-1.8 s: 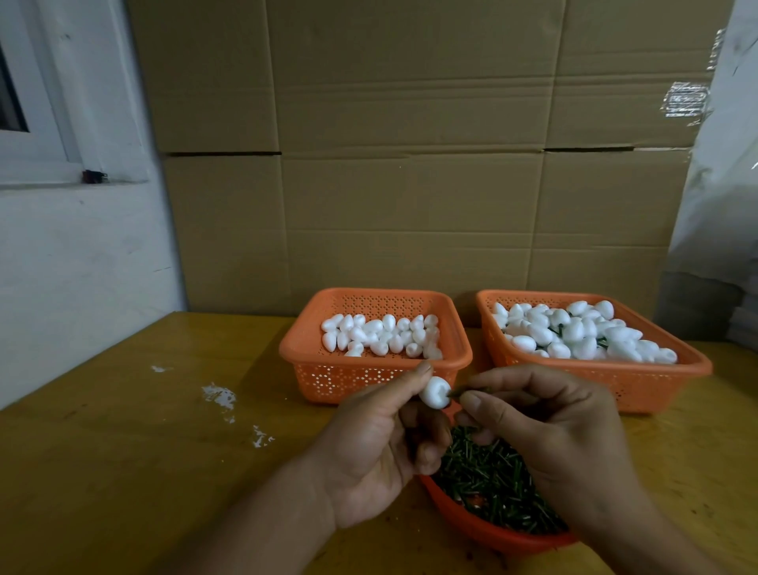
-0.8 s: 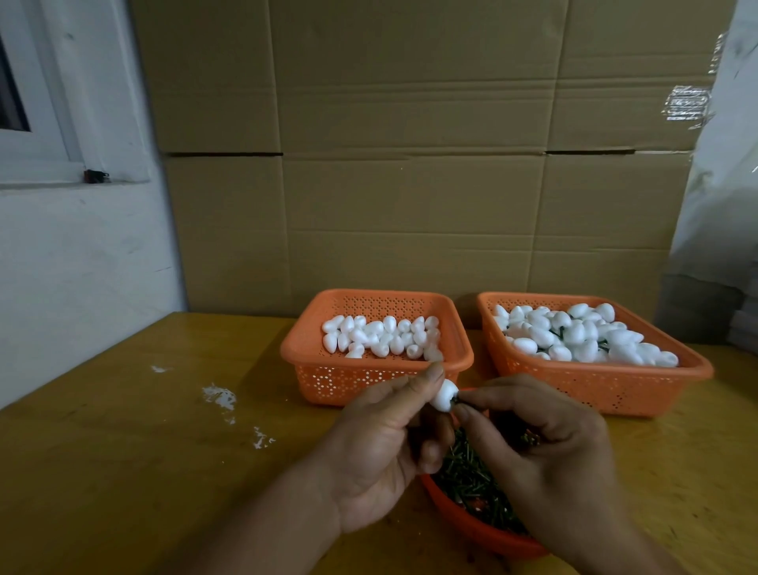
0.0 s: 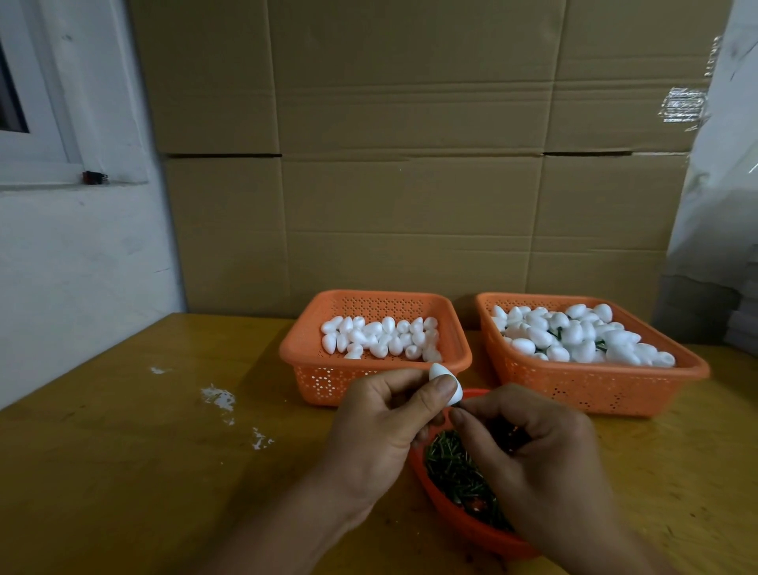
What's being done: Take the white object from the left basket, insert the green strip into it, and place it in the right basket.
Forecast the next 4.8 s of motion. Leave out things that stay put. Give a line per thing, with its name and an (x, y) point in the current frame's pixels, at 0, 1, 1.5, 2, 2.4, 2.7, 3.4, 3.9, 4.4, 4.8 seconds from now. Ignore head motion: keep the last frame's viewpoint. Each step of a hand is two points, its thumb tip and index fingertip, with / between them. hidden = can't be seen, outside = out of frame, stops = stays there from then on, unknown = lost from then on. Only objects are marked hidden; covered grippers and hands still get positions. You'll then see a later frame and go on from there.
white foam egg: (447, 384) (448, 379) (493, 325) (562, 307) (562, 321) stops
left hand: (452, 382)/(464, 392) (462, 375)/(467, 404) (470, 397)/(471, 379) (476, 421)/(478, 415) (479, 416)/(482, 428) (458, 384)/(432, 429) (343, 359)/(343, 348) (350, 364)/(353, 319) (365, 351)/(361, 335) (405, 329)/(415, 309)
right hand: (456, 418)/(447, 418) (452, 413)/(453, 421) (493, 352)/(488, 356) (567, 309)/(567, 341) (570, 327)/(576, 347) (567, 328)/(559, 355) (503, 394)/(498, 404) (493, 405)/(488, 414) (494, 407)/(490, 420) (491, 410)/(490, 421)

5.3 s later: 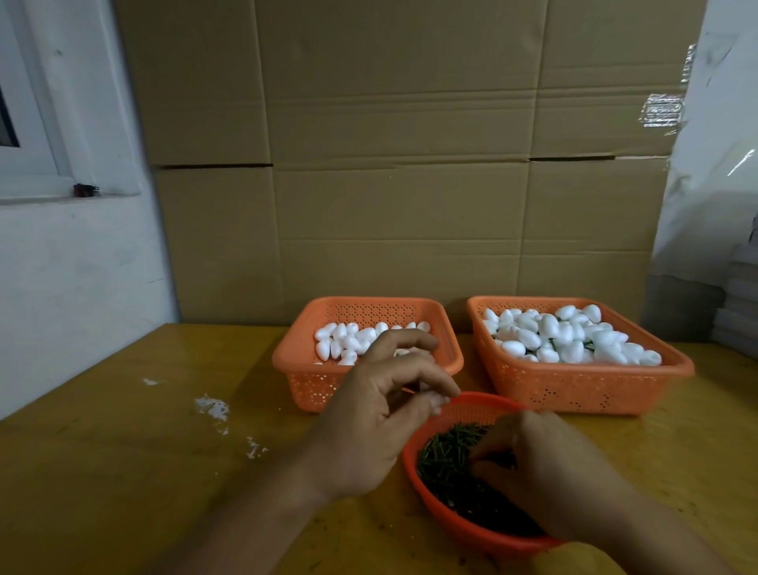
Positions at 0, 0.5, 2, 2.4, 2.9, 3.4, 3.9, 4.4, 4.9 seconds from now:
white foam egg: (405, 354) (450, 391) (420, 382) (422, 384) (435, 388) (438, 354) (442, 353) (440, 353) (496, 318)
green plastic stem: hidden hidden (476, 391) (450, 384) (449, 393) hidden hidden hidden hidden
left hand: (441, 394)/(458, 384) (450, 394)/(461, 368) (421, 357)/(434, 389) (422, 354)/(438, 388) (436, 360)/(442, 393) (459, 368)/(469, 382) (464, 358)/(459, 379) (462, 362)/(456, 391) (467, 403)/(458, 355)
right hand: (468, 461)/(459, 453) (464, 481)/(472, 467) (490, 403)/(498, 406) (465, 401)/(458, 384) (459, 414)/(446, 395) (442, 390)/(432, 387) (455, 394)/(435, 382) (450, 398)/(432, 387) (500, 341)/(497, 347)

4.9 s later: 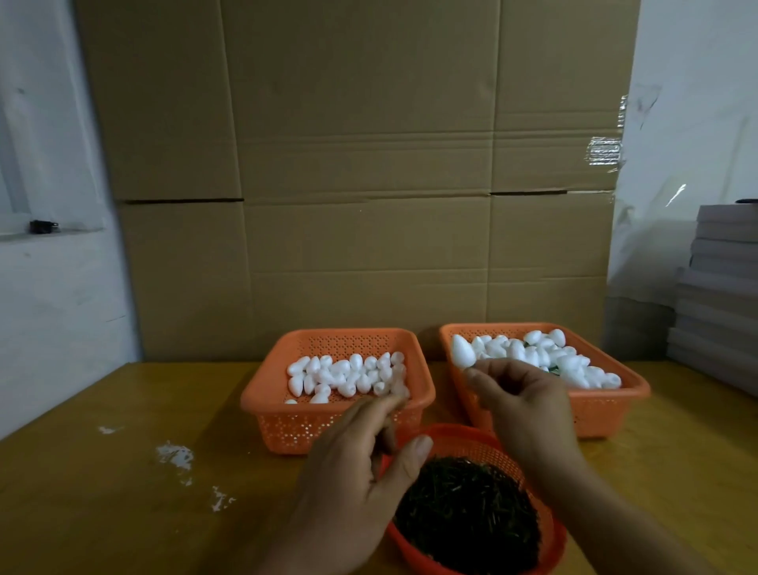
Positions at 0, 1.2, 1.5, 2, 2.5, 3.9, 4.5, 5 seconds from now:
white foam egg: (463, 351) (527, 343) hidden hidden hidden hidden hidden hidden
white foam egg: hidden hidden hidden hidden hidden (379, 380) (408, 429) (414, 421)
left hand: (435, 443)/(426, 392) (440, 464)/(435, 437) (413, 439)/(401, 454) (318, 374)/(319, 379) (326, 398)/(326, 360) (382, 392)/(393, 377) (408, 414)/(426, 403) (422, 429)/(427, 424)
right hand: (468, 373)/(465, 380) (531, 351)/(526, 338) (507, 370)/(498, 366) (472, 421)/(469, 430) (466, 435)/(458, 436) (461, 443)/(457, 446) (428, 518)/(450, 503) (449, 519)/(445, 497)

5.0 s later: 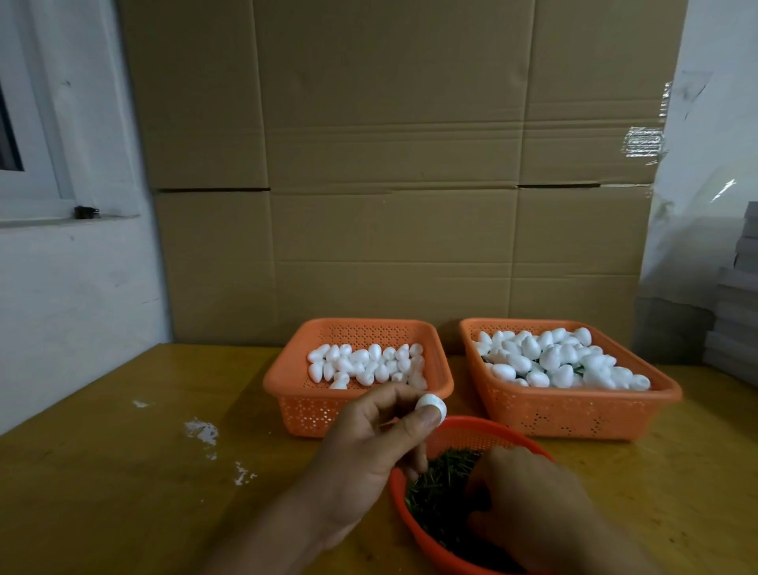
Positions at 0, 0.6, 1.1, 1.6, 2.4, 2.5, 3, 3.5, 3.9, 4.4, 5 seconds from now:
white foam egg: (431, 409) (424, 422) (406, 409) (401, 407) (404, 417) (404, 418) (411, 426) (417, 430) (423, 406) (423, 402) (416, 401)
left hand: (438, 417)/(444, 413) (431, 404)/(437, 428) (404, 380)/(417, 414) (398, 378)/(413, 409) (401, 382)/(408, 429) (403, 383)/(407, 433) (413, 390)/(415, 438) (425, 406)/(425, 428) (428, 419)/(437, 417) (436, 413)/(441, 423) (435, 411)/(440, 427)
right hand: (462, 509)/(460, 488) (473, 498)/(455, 482) (467, 475)/(452, 473) (450, 437)/(444, 447) (439, 447)/(431, 425) (439, 449)/(428, 426) (431, 450)/(420, 428) (423, 449)/(424, 441) (425, 442)/(420, 440) (423, 434)/(417, 433) (423, 441)/(411, 439)

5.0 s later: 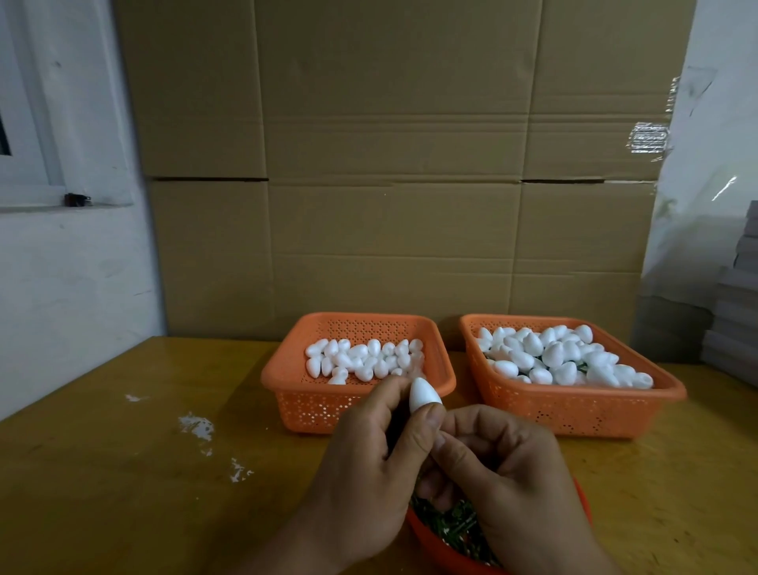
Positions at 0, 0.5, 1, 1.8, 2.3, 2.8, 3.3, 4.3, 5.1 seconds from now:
white foam egg: (424, 397) (442, 390) (536, 332) hidden hidden hidden hidden hidden hidden
left hand: (444, 408)/(449, 425) (459, 428)/(437, 362) (450, 436)/(446, 398) (455, 444)/(448, 408) (448, 439)/(431, 452) (373, 334)/(364, 353) (337, 383)/(324, 365) (351, 386)/(346, 373) (393, 375)/(410, 341)
right hand: (431, 439)/(418, 437) (443, 421)/(435, 428) (549, 346)/(542, 364) (531, 369)/(551, 348) (545, 348)/(529, 355) (498, 451)/(474, 452) (482, 454)/(472, 461) (472, 457)/(471, 463) (468, 464)/(466, 469)

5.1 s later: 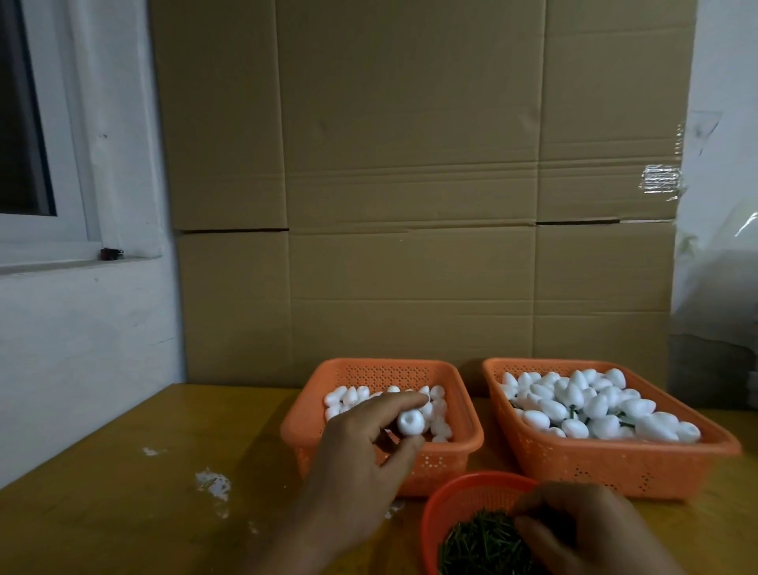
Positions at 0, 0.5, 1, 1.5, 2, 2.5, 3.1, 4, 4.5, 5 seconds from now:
white foam egg: (410, 422) (435, 441) (466, 465) (448, 461) (450, 472) (452, 483) (452, 490) (464, 496) (457, 480) (465, 473)

